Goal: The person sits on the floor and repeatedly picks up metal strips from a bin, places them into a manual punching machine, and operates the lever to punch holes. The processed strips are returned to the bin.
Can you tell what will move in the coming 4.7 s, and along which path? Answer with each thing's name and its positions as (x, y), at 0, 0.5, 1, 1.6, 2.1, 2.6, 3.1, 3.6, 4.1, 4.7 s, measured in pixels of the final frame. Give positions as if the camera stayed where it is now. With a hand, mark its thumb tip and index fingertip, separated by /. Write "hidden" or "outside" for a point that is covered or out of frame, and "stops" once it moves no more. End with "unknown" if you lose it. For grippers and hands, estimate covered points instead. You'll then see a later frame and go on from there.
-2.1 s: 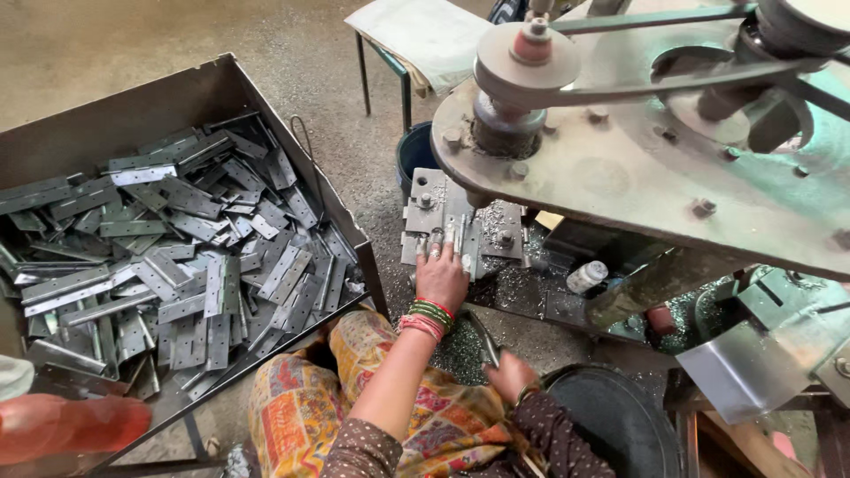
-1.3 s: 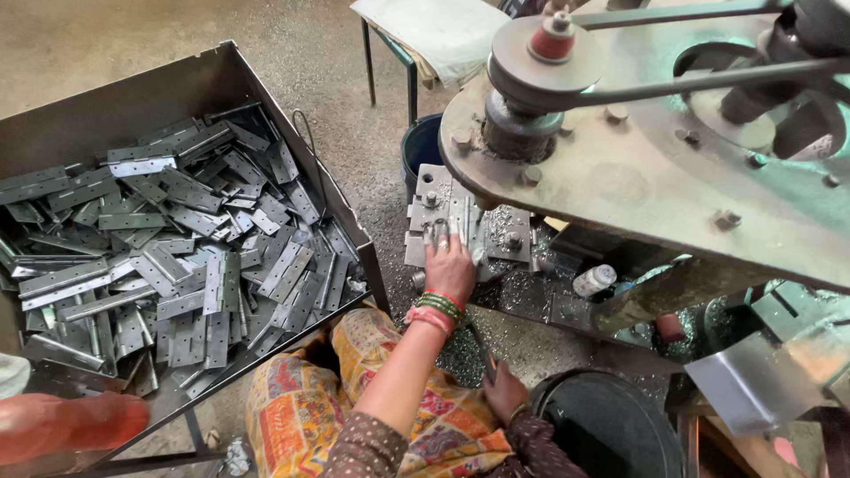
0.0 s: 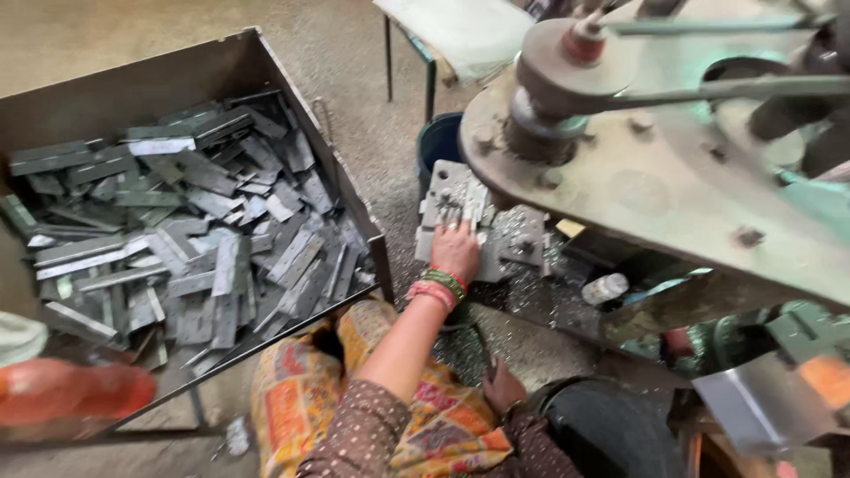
bent metal machine lever: (483, 348) (506, 327) (522, 338) (513, 338) (498, 336) (492, 338) (480, 344) (484, 347) stops
perforated steel hinge: (467, 206) (483, 199) (483, 199) (483, 199) (483, 199) (483, 199) (477, 191) (476, 188) (476, 186) hidden
perforated steel hinge: (295, 258) (295, 258) (309, 248) (305, 244) (331, 251) (474, 255) (468, 237) (470, 228) (471, 221) (470, 201)
left hand: (472, 241)/(470, 235) (345, 263)/(327, 252) (308, 253)/(305, 249) (314, 251)/(309, 242) (324, 264)/(305, 251) (492, 290)/(470, 267) (478, 271)/(466, 256) (480, 252)/(467, 239) (477, 248)/(474, 237) (470, 238)/(468, 231)
right hand: (480, 372)/(493, 356) (513, 370)/(533, 373) (522, 378)/(540, 374) (514, 378)/(525, 373) (495, 370)/(511, 371) (488, 366)/(504, 367) (475, 371)/(490, 359) (484, 372)/(498, 361) (490, 371)/(504, 370) (489, 376)/(499, 370)

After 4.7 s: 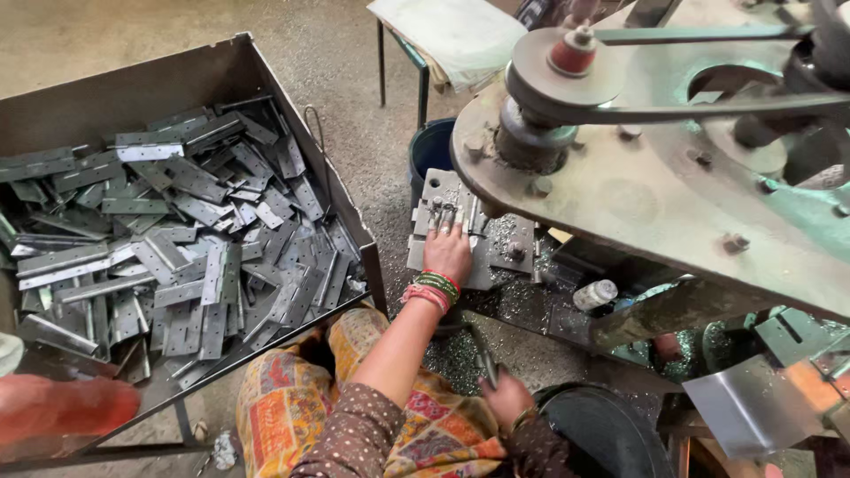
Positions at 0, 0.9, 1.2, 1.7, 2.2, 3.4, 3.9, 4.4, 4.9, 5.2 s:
bent metal machine lever: (482, 351) (484, 342) (484, 341) (485, 342) (479, 352) (474, 350) (474, 347) (476, 355) (499, 341) (504, 343)
perforated steel hinge: (462, 208) (485, 290) (462, 249) (465, 259) (467, 252) (461, 232) (462, 222) (462, 212) (472, 207) (472, 207)
left hand: (462, 245)/(460, 238) (474, 305)/(472, 293) (475, 265)/(476, 254) (469, 293)/(459, 277) (466, 280)/(459, 267) (461, 268)/(455, 250) (462, 258)/(460, 252) (463, 246)/(460, 241) (358, 275)/(341, 263) (305, 296)/(286, 286)
right hand: (482, 382)/(492, 376) (481, 373)/(500, 375) (482, 373)/(498, 373) (482, 374)/(500, 373) (476, 377)/(488, 368) (472, 378)/(486, 365) (469, 377)/(485, 362) (475, 377)/(493, 363) (499, 380)/(514, 382) (506, 383)/(520, 387)

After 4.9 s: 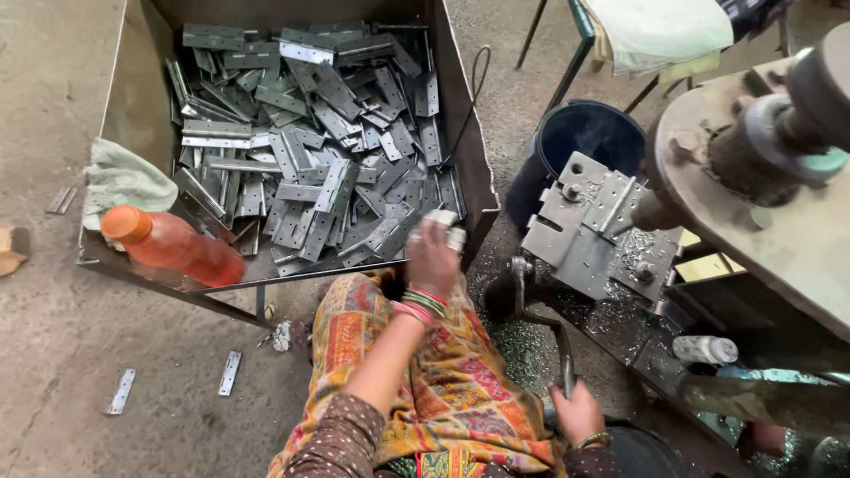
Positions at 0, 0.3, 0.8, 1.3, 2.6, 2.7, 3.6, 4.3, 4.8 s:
bent metal machine lever: (563, 348) (570, 352) (562, 352) (555, 343) (539, 349) (538, 349) (542, 344) (539, 351) (546, 344)
perforated steel hinge: (615, 207) (615, 207) (615, 207) (615, 207) (607, 189) (610, 190) hidden hidden hidden
perforated steel hinge: (393, 231) (396, 230) (416, 231) (575, 258) (581, 228) (583, 225) (583, 223) (592, 210) (594, 209)
left hand: (458, 234)/(446, 216) (395, 234)/(381, 218) (408, 227)/(395, 223) (558, 295)/(563, 266) (566, 262)/(566, 246) (568, 264)/(566, 247) (566, 257)/(566, 244) (571, 241)/(571, 232) (568, 242)/(565, 236)
right hand: (549, 384)/(564, 393) (558, 391)/(568, 401) (550, 381)/(568, 392) (542, 369)/(563, 377) (526, 375)/(535, 374) (526, 375)/(537, 373) (530, 378)/(542, 379) stops

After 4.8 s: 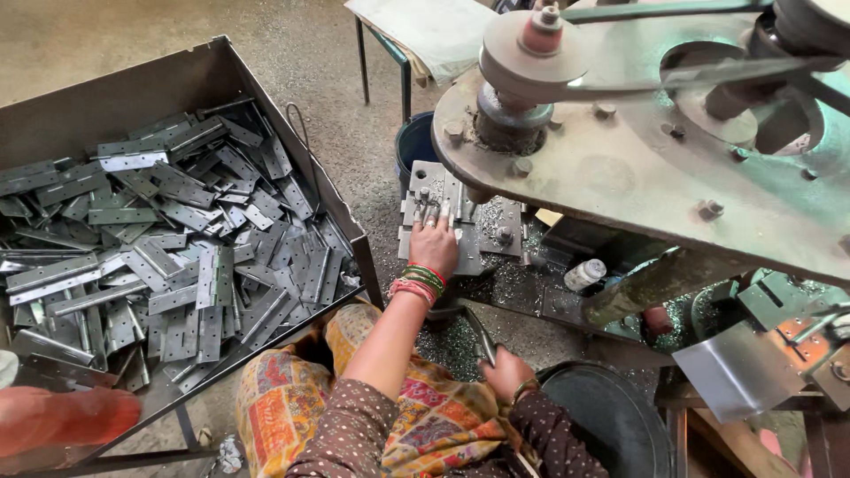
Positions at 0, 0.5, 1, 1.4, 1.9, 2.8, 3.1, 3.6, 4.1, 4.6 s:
perforated steel hinge: (454, 202) (448, 203) (458, 266) (452, 240) (453, 250) (455, 236) (455, 234) (456, 239) (454, 220) (454, 213)
left hand: (450, 237)/(447, 233) (447, 232)/(443, 226) (444, 296)/(445, 279) (460, 259)/(459, 254) (460, 284)/(439, 253) (461, 255)/(450, 243) (459, 263)/(450, 248) (452, 273)/(445, 262) (454, 257)/(448, 246) (454, 243)/(451, 235)
right hand: (482, 366)/(494, 362) (472, 371)/(484, 362) (475, 362)/(494, 361) (475, 360)/(491, 360) (477, 360)/(494, 361) (476, 360)/(486, 352) (477, 361)/(489, 354) (465, 362)/(479, 345) (469, 367)/(484, 350) (478, 364)/(487, 357)

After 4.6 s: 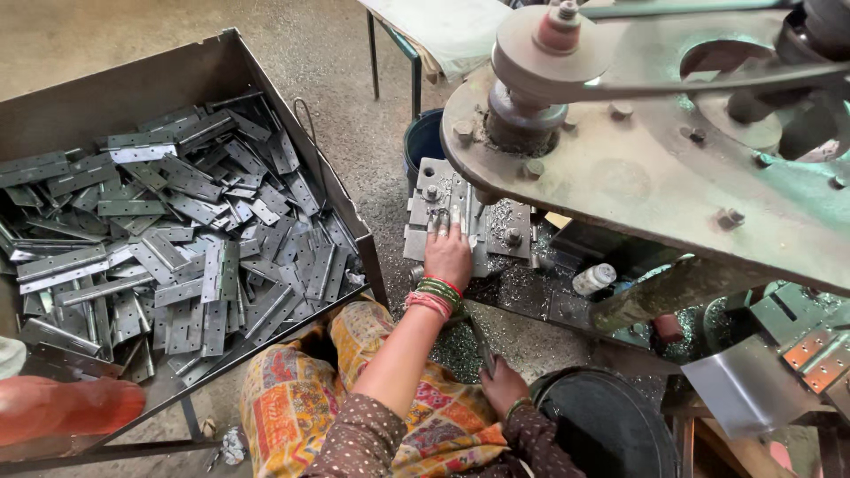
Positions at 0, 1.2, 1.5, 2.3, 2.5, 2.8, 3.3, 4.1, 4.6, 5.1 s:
bent metal machine lever: (482, 343) (483, 342) (482, 338) (508, 332) (514, 338) (513, 337) (500, 333) (484, 341) stops
perforated steel hinge: (462, 212) (461, 204) (460, 199) (468, 191) stops
perforated steel hinge: (328, 272) (328, 272) (328, 272) (328, 272) (329, 270) (319, 276) (374, 252) (464, 238) stops
left hand: (461, 243)/(458, 235) (460, 234)/(459, 228) (460, 233)/(457, 231) (348, 271)/(321, 259) (340, 277)/(317, 261) (322, 279)/(316, 270) (363, 259)/(354, 245) (466, 266)/(458, 255) (463, 264)/(457, 248) (461, 274)/(457, 260)
right hand: (482, 365)/(492, 358) (483, 368)/(494, 363) (478, 364)/(491, 351) (511, 373)/(526, 374) (514, 374)/(527, 378) (513, 373)/(526, 376) (496, 363)/(516, 365) (483, 363)/(495, 357) (484, 359)/(496, 354) (481, 363)/(493, 361)

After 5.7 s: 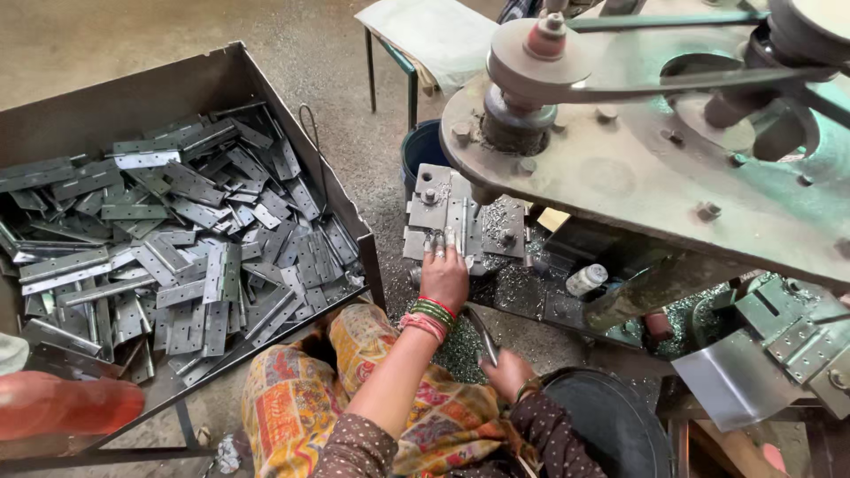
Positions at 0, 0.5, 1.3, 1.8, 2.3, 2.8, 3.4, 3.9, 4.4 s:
bent metal machine lever: (483, 333) (478, 340) (478, 334) (475, 343) (469, 348) (472, 321) stops
perforated steel hinge: (458, 230) (459, 225) (456, 217) (458, 206) (452, 204) (454, 256) (436, 236) (454, 247) (457, 234)
left hand: (458, 262)/(454, 252) (457, 259)/(453, 250) (453, 252)/(447, 244) (452, 245)/(449, 238) (450, 231)/(448, 228) (444, 285)/(442, 270) (448, 247)/(448, 237) (461, 269)/(446, 254) (460, 261)/(449, 247)
right hand: (481, 361)/(495, 360) (475, 363)/(484, 357) (477, 363)/(492, 364) (471, 369)/(483, 363) (464, 369)/(477, 356) (479, 337)/(490, 335) (476, 334)/(486, 330) (470, 353)/(493, 342) (475, 357)/(491, 348)

